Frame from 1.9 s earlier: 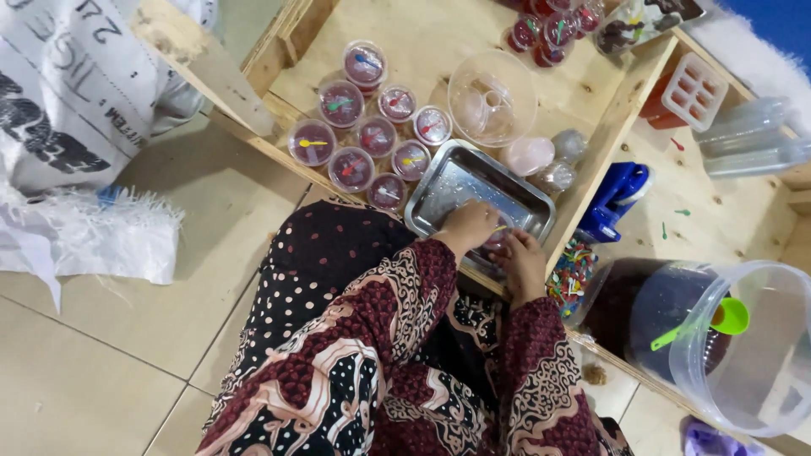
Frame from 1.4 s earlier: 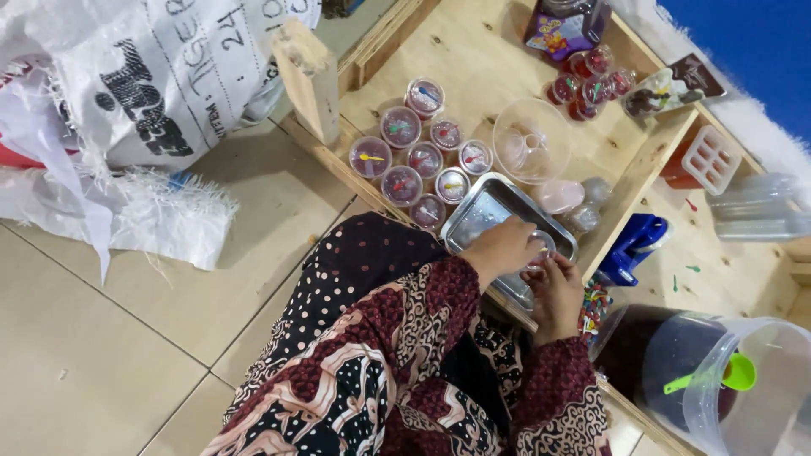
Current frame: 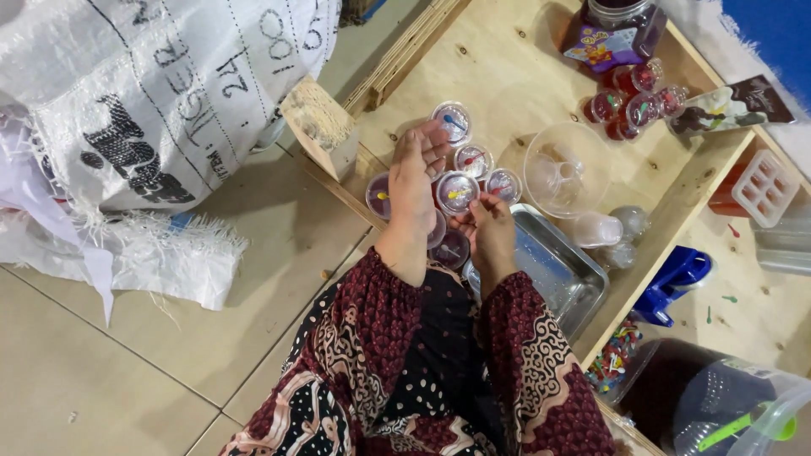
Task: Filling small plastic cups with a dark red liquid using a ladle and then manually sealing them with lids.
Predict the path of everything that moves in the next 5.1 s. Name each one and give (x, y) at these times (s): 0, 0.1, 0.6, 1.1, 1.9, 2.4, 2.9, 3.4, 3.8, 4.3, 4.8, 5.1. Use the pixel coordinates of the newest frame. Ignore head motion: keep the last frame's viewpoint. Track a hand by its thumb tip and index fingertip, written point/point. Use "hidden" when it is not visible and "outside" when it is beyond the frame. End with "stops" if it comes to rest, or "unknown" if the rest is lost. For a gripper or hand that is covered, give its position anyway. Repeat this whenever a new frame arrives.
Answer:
lidded cup of red liquid with yellow spoon: (457, 194) (456, 194) (457, 195) (479, 201) stops
small clear plastic cup: hidden hidden hidden hidden hidden hidden hidden hidden (614, 276) (585, 335) (570, 350) (628, 398)
left hand: (408, 133)/(434, 121) (411, 133)/(436, 122) (427, 135)/(452, 131) (456, 164)/(470, 166) (598, 394)/(592, 369) (575, 337)/(575, 318) (576, 301)/(577, 285) (576, 293)/(577, 276) (576, 294)/(576, 269) (586, 358)/(590, 315) (576, 387)/(581, 331) (634, 446)/(647, 370)
right hand: (478, 199)/(480, 194) (475, 198)/(478, 193) (481, 198)/(482, 194) (512, 259)/(512, 253) (576, 376)/(583, 369) (569, 356)/(577, 350) (598, 274)/(611, 264) (598, 248)/(620, 234) (611, 285)/(649, 276) (578, 358)/(611, 343) (557, 372)/(586, 355) (612, 428)/(631, 402)

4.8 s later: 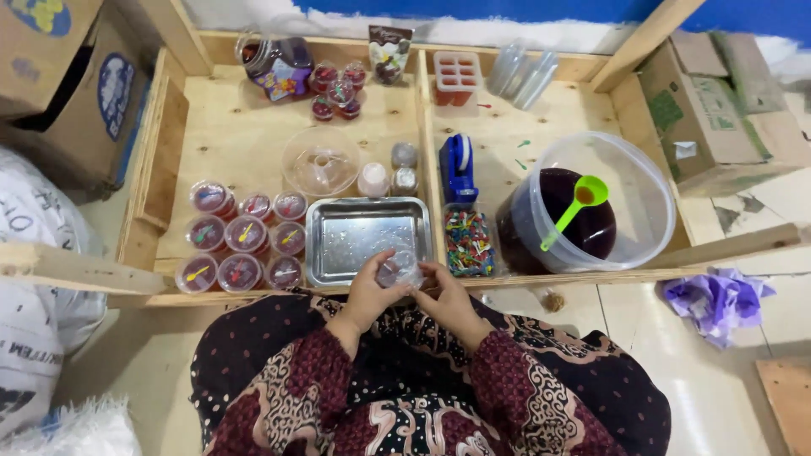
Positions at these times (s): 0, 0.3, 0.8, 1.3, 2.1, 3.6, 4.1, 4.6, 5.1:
small clear plastic cup: (399, 271) (428, 266) (509, 271) (488, 287) (474, 271) (559, 228) (589, 215) stops
green plastic ladle: (575, 206) (575, 206) (572, 195) (571, 200) (593, 224) (649, 211) (684, 227) (692, 229) (664, 236)
left hand: (417, 291)/(395, 252) (452, 292)/(424, 237) (529, 306)/(508, 237) (505, 318)/(481, 252) (494, 305)/(465, 245) (574, 253)/(553, 198) (605, 242)/(580, 182) (604, 237)/(582, 179) (599, 239)/(582, 185)
right hand: (410, 293)/(419, 264) (439, 294)/(440, 266) (571, 217)/(565, 208) (549, 230)/(534, 232) (636, 224)/(634, 219) (757, 246)/(755, 243) (806, 290)/(804, 288) (802, 305)/outside (760, 309)/(777, 316)

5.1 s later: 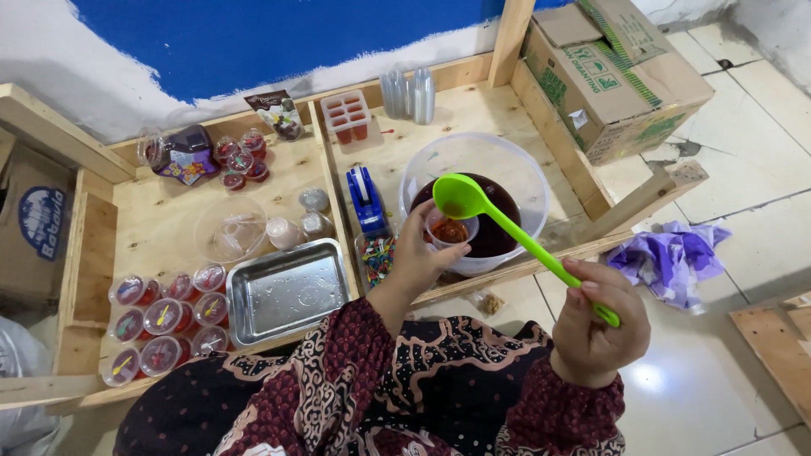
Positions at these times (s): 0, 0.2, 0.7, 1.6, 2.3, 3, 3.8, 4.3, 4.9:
small clear plastic cup: (451, 227) (448, 230) (426, 241) (425, 249) stops
green plastic ladle: (512, 232) (523, 214) (492, 215) (496, 223) (494, 240) (484, 261) (481, 264) (491, 249) (485, 229)
left hand: (464, 249)/(438, 202) (467, 253)/(433, 205) (445, 261)/(411, 217) (444, 269)/(412, 223) (441, 271)/(414, 225) (441, 270)/(412, 223) (442, 275)/(415, 223) (441, 271)/(412, 220) (441, 272)/(408, 224)
right hand: (577, 286)/(588, 289) (606, 253)/(608, 254) (511, 217)/(520, 214) (529, 222)/(534, 221) (562, 283)/(585, 276) (556, 333)/(582, 324) (560, 369)/(586, 354) (573, 315)/(598, 306) (494, 231)/(502, 226)

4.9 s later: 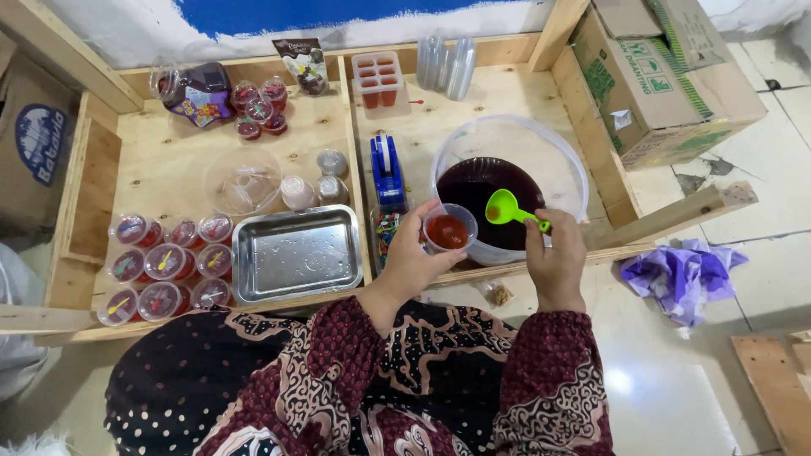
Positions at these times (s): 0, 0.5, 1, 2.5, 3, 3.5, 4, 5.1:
small clear plastic cup: (449, 229) (446, 232) (448, 232) (455, 236) (473, 226) (485, 214) (483, 211) (450, 221)
green plastic ladle: (518, 214) (519, 217) (542, 212) (534, 252) (535, 246) (549, 230) (545, 226) (523, 215)
left hand: (468, 254)/(436, 200) (464, 255)/(434, 202) (465, 257)/(435, 202) (468, 263)/(444, 210) (481, 250)/(465, 199) (493, 238)/(473, 186) (493, 237)/(472, 185) (469, 245)/(439, 195)
right hand: (528, 216)/(537, 212) (534, 215)/(545, 212) (592, 232)/(607, 235) (600, 335)/(630, 328) (598, 330)/(626, 323) (599, 310)/(623, 311) (610, 284)/(624, 292) (567, 220)/(575, 223)

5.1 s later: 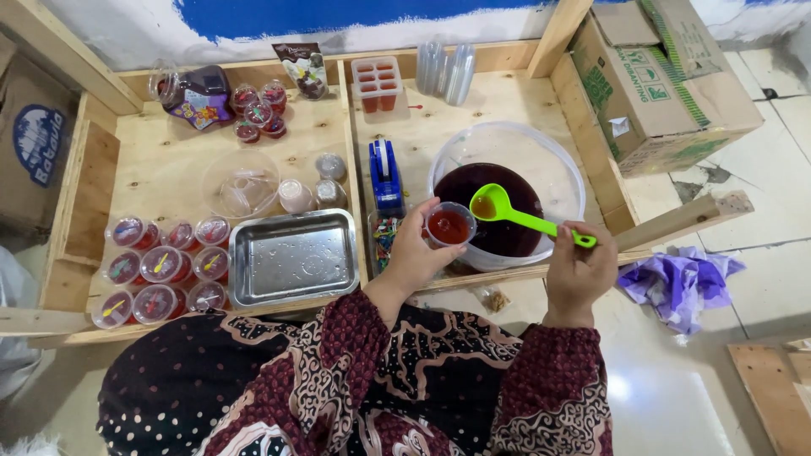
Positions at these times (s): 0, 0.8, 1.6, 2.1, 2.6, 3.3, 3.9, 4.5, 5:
small clear plastic cup: (449, 225) (466, 226) (471, 226) (461, 232) (420, 255) (353, 288) (328, 281) (321, 260) (324, 264)
green plastic ladle: (521, 219) (550, 236) (539, 242) (541, 218) (524, 235) (505, 184) stops
left hand: (467, 249)/(438, 199) (475, 251)/(455, 199) (479, 253)/(459, 199) (478, 260)/(450, 205) (435, 284)/(405, 229) (355, 319)/(328, 268) (321, 307)/(298, 263) (306, 279)/(293, 244) (297, 278)/(294, 247)
right hand: (565, 225)/(573, 228) (633, 318)/(659, 314) (594, 343)/(626, 341) (579, 243)/(600, 246) (535, 232)/(546, 232) (378, 292)/(377, 278) (333, 287)/(328, 277) (330, 253)/(325, 246) (334, 256)/(331, 250)

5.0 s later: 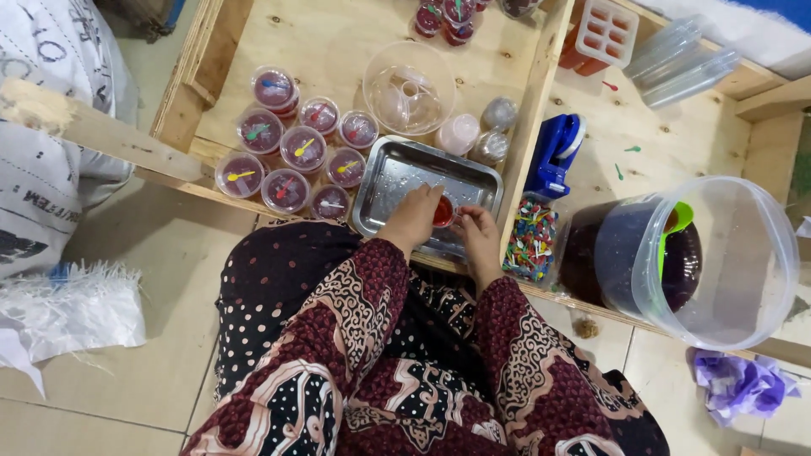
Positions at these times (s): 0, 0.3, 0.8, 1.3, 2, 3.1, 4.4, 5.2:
left hand: (427, 221)/(439, 187) (424, 216)/(438, 187) (438, 226)/(436, 189) (470, 283)/(477, 247) (487, 302)/(499, 275) (431, 181)/(424, 155) (441, 236)/(448, 216) (408, 217)/(416, 204)
right hand: (467, 215)/(466, 207) (463, 216)/(461, 209) (468, 233)/(463, 225) (477, 274)/(475, 266) (558, 265)/(557, 257) (434, 141)/(435, 131) (436, 258)/(452, 227) (432, 240)/(442, 211)

